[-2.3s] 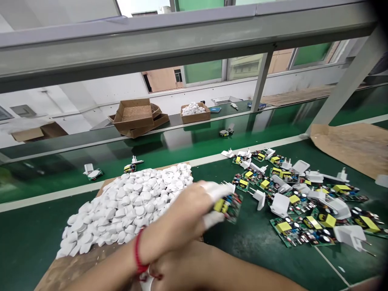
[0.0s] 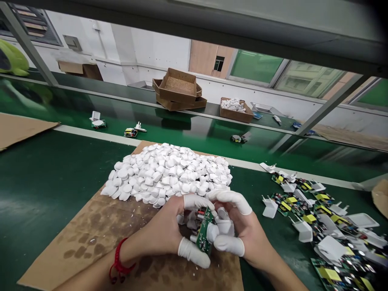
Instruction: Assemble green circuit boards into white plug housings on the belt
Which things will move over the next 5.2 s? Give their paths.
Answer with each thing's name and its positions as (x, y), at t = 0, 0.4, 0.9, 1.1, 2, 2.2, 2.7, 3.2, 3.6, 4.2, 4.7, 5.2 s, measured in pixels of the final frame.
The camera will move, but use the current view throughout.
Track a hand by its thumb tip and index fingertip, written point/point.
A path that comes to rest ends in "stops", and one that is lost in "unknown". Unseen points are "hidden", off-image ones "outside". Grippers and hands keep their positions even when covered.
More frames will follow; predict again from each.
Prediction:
green circuit board with white plug: (205, 230) (212, 261) (211, 262) (212, 262) (211, 246) (212, 250) (212, 249) (212, 242) (208, 230) (204, 220) (218, 201) (197, 197)
soft white pad: (212, 232) (221, 269) (219, 266) (220, 266) (217, 245) (217, 247) (217, 249) (217, 237) (212, 225) (209, 220) hidden hidden
left hand: (213, 282)/(220, 219) outside/(244, 258) (216, 283)/(234, 246) outside/(236, 246) (218, 285)/(224, 227) (222, 285)/(227, 225) outside/(235, 230) outside/(228, 218) (218, 272)/(216, 210) (218, 251)/(213, 201) (203, 210)/(202, 187) (207, 215)/(202, 184)
right hand: (216, 245)/(216, 202) outside/(193, 218) outside/(208, 231) outside/(202, 232) (237, 245)/(216, 219) (210, 260)/(205, 236) (218, 246)/(213, 256) (219, 241)/(213, 255) (215, 236)/(199, 211) (219, 250)/(215, 199) (229, 206)/(227, 222) (236, 193)/(225, 193)

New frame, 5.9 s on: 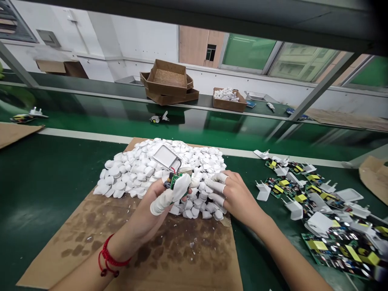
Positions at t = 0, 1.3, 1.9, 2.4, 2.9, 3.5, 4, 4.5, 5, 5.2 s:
green circuit board with white plug: (178, 181) (200, 235) (201, 255) (202, 255) (201, 256) (201, 256) (203, 253) (205, 217) (205, 221) (207, 222)
soft white pad: hidden (215, 228) (216, 253) (216, 255) hidden hidden (215, 245) (211, 212) (214, 219) (214, 218)
left hand: (175, 189)/(186, 180) (204, 277)/(214, 186) outside/(221, 196) outside/(203, 187) outside/(206, 187) outside/(205, 186) outside/(194, 179) (212, 244)/(207, 184) (213, 242)/(211, 189) (207, 230)/(217, 204)
right hand: (211, 192)/(209, 192) (223, 242)/(215, 227) (225, 266)/(207, 242) outside/(215, 246) outside/(210, 258) (236, 279)/(206, 266) (227, 239)/(197, 240) (224, 192)/(205, 198) (222, 197)/(202, 204) (230, 183)/(214, 182)

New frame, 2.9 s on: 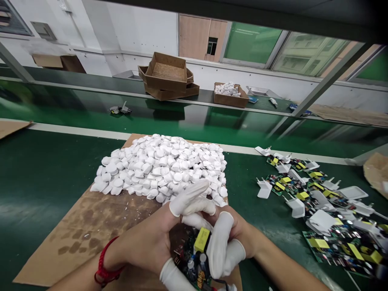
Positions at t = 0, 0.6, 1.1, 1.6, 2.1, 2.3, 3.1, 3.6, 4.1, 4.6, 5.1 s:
green circuit board with white plug: (199, 259) (198, 259) (201, 256) (202, 219) (202, 223) (205, 223) (221, 223) (218, 125) (199, 133) (227, 128) (227, 128)
green circuit board with white plug: (279, 187) (279, 187) (279, 187) (279, 187) (279, 187) (279, 187) (279, 187) (279, 187) (279, 187) (282, 185) (267, 198)
soft white pad: hidden hidden (214, 246) (210, 211) (213, 218) (213, 217) (208, 202) hidden hidden hidden hidden
left hand: outside/(204, 186) outside/(203, 184) outside/(192, 177) (211, 243)/(206, 183) (212, 242)/(210, 188) (206, 229)/(216, 203) (203, 227)/(211, 187) (210, 130)/(203, 106) (192, 137)/(187, 136) (278, 189)/(278, 181) (272, 203)/(272, 196)
right hand: outside/(208, 261) (235, 285)/(204, 270) (226, 241)/(194, 241) (223, 191)/(203, 197) (221, 196)/(201, 202) (230, 181)/(213, 179) (224, 174)/(215, 191) (192, 212)/(188, 199) (192, 218)/(189, 210) unknown

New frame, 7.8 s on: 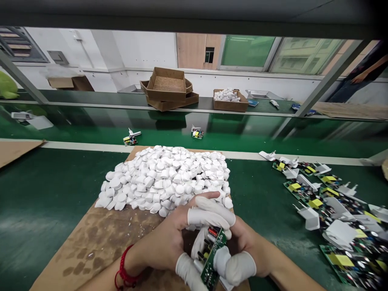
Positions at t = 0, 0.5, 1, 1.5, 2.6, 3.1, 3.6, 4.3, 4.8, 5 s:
green circuit board with white plug: (212, 257) (215, 253) (216, 257) (218, 251) (214, 239) (210, 231) (207, 220) (213, 204) (217, 209) (215, 222)
soft white pad: (221, 260) (223, 257) (224, 262) (225, 251) (220, 237) (215, 223) (211, 215) hidden hidden hidden
left hand: outside/(231, 228) (221, 282)/(234, 222) outside/(235, 232) outside/(236, 225) outside/(224, 212) (216, 261)/(218, 204) (215, 243)/(209, 196) (200, 206)/(206, 185) (202, 215)/(222, 196) (208, 226)/(231, 207)
right hand: outside/(198, 204) (231, 290)/(207, 225) (222, 276)/(197, 222) (231, 221)/(202, 199) (228, 215)/(217, 243) (220, 227)/(214, 240) (213, 224)/(202, 202) (224, 213)/(212, 192) (216, 194)/(207, 187) (210, 204)/(203, 186)

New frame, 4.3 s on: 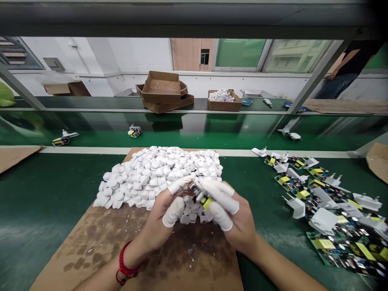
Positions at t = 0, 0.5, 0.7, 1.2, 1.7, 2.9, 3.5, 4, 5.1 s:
green circuit board with white plug: (202, 196) (207, 202) (205, 214) (157, 173) (164, 173) (182, 196) (196, 221) (198, 233) (198, 250)
soft white pad: hidden hidden hidden hidden hidden hidden (216, 205) (213, 227) (212, 253)
left hand: (188, 198)/(196, 180) (194, 208)/(210, 189) (199, 218)/(218, 198) (145, 166)/(164, 162) (153, 161)/(168, 157) (195, 214)/(192, 188) (200, 253)/(200, 187) (201, 277)/(207, 190) outside/(199, 189)
right hand: (211, 204)/(200, 185) (205, 188)/(197, 182) (200, 197)/(194, 181) (221, 175)/(215, 171) (199, 197)/(196, 183) (203, 199)/(203, 202) (218, 220)/(214, 202) (223, 235)/(207, 219) (220, 275)/(207, 236)

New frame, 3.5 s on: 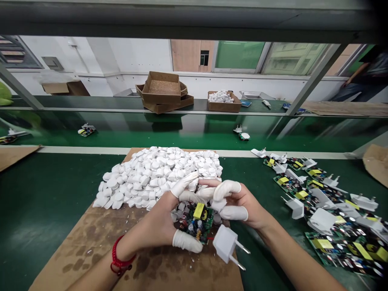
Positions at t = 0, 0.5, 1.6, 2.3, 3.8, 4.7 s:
green circuit board with white plug: (197, 221) (200, 233) (200, 249) (202, 252) (200, 232) (198, 230)
soft white pad: (217, 205) (214, 227) (215, 252) (217, 248) (213, 230) (210, 227)
left hand: (201, 253)/(201, 187) (203, 277)/(208, 190) outside/(200, 189) outside/(210, 196) (210, 263)/(215, 203) (209, 261)/(211, 195)
right hand: (220, 220)/(215, 202) (225, 235)/(209, 219) (222, 274)/(209, 235) outside/(197, 260) (210, 210)/(199, 200) (209, 219)/(190, 203)

